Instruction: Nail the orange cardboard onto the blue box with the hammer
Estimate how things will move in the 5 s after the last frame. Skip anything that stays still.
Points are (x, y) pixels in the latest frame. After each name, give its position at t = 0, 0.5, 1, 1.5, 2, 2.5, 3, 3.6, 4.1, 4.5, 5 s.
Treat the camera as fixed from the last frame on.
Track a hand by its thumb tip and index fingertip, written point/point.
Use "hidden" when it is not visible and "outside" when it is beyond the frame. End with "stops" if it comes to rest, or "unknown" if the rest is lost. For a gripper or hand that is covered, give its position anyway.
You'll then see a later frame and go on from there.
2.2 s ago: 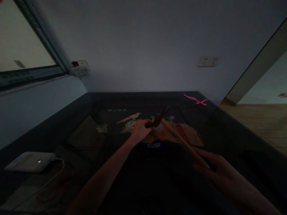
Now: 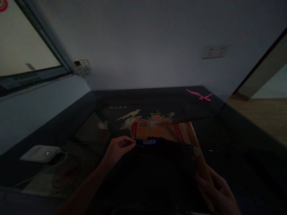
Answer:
claw hammer with wooden handle: (196, 149) (195, 149) (195, 146) (193, 145) (180, 129) (176, 132) (178, 128) (175, 135) (175, 131) stops
small metal nail: (140, 146) (139, 129) (152, 119) (153, 121) (153, 122) stops
left hand: (134, 144)/(134, 143) (136, 131)/(137, 129) (151, 120)/(153, 117) (151, 123)/(154, 119) (151, 124)/(152, 123) stops
right hand: (196, 174)/(194, 162) (195, 175)/(193, 162) (194, 173)/(195, 161) (193, 168)/(192, 158) (192, 158)/(186, 142) (185, 156)/(181, 142) (189, 156)/(184, 142) (185, 158)/(181, 144) stops

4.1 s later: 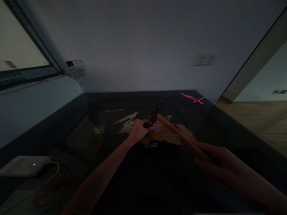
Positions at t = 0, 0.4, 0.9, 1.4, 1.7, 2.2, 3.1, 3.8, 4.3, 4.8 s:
claw hammer with wooden handle: (178, 133) (179, 133) (179, 134) (178, 138) (178, 137) (179, 135) (180, 134) (179, 134) (185, 137) (187, 138)

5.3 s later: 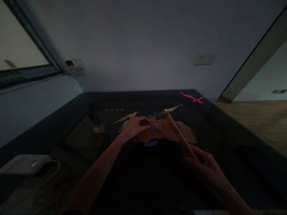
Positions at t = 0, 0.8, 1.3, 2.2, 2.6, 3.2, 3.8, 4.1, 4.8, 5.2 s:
claw hammer with wooden handle: (181, 137) (181, 132) (177, 130) (177, 131) (175, 135) (197, 142) (201, 147) (201, 146) (196, 146) (195, 146)
small metal nail: hidden hidden hidden hidden hidden hidden hidden hidden (160, 163) (155, 122)
left hand: (150, 126)/(151, 123) (151, 127)/(152, 125) (151, 126)/(152, 125) (151, 126)/(152, 126) (151, 127)/(152, 126) (150, 124)/(151, 119) (148, 162)/(149, 161) (151, 164)/(150, 163) (153, 169)/(158, 166) (154, 122)/(153, 122)
right hand: (185, 157)/(182, 151) (192, 157)/(184, 142) (190, 153)/(182, 143) (191, 157)/(183, 141) (189, 157)/(180, 142) (204, 169)/(199, 154) (204, 172)/(197, 157) (204, 172)/(198, 159) (199, 170)/(194, 159) (199, 169)/(194, 158)

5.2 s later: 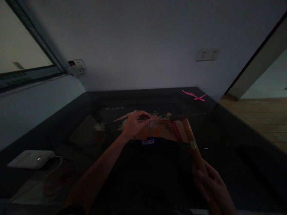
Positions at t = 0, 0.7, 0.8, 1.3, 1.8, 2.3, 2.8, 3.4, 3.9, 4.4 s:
claw hammer with wooden handle: (192, 145) (189, 144) (189, 140) (176, 130) (177, 128) (175, 133) (177, 131) (176, 134) (177, 132) (178, 129)
right hand: (195, 168)/(191, 157) (191, 165)/(189, 155) (192, 162)/(190, 150) (187, 155)/(181, 140) (189, 157)/(182, 140) (187, 158)/(180, 142) (189, 157)/(182, 141) (187, 158)/(182, 144) (188, 157)/(182, 142) (188, 155)/(182, 140)

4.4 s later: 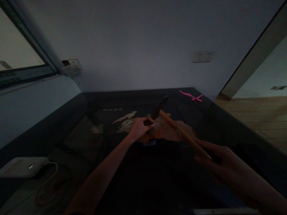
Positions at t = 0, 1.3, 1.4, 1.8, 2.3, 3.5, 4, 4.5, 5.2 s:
claw hammer with wooden handle: (180, 130) (177, 135) (179, 131) (179, 130) (179, 131) (178, 134) (181, 134) (189, 146) (192, 148)
left hand: (154, 126)/(154, 125) (154, 126)/(153, 124) (153, 125)/(153, 125) (153, 125)/(153, 125) (153, 126)/(153, 125) (153, 126)/(153, 124) (153, 125)/(153, 124) (148, 119)/(148, 115) (146, 158)/(146, 158)
right hand: (192, 156)/(185, 141) (190, 156)/(182, 141) (190, 155)/(182, 141) (190, 155)/(183, 141) (190, 156)/(183, 142) (191, 157)/(184, 142) (190, 158)/(185, 145) (197, 170)/(193, 158) (197, 173)/(194, 160)

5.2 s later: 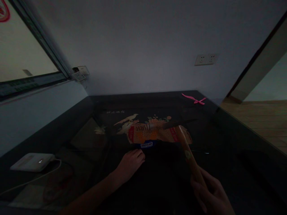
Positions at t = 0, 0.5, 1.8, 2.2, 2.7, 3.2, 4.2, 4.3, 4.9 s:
claw hammer with wooden handle: (187, 152) (186, 153) (185, 152) (186, 151) (185, 151) (186, 151) (176, 134) (174, 137) (176, 132)
small metal nail: hidden (146, 159) (149, 122) (150, 124) stops
left hand: (142, 160)/(143, 160) (141, 158)/(141, 158) (148, 121)/(151, 119) (150, 126)/(154, 122) (150, 127)/(156, 124) (150, 127)/(157, 124) (151, 127)/(152, 127) stops
right hand: (191, 178)/(190, 165) (190, 177)/(189, 165) (188, 174)/(187, 163) (189, 172)/(189, 162) (189, 173)/(188, 161) (188, 174)/(187, 162) (186, 162)/(181, 145) (185, 162)/(179, 146) (186, 162)/(181, 143)

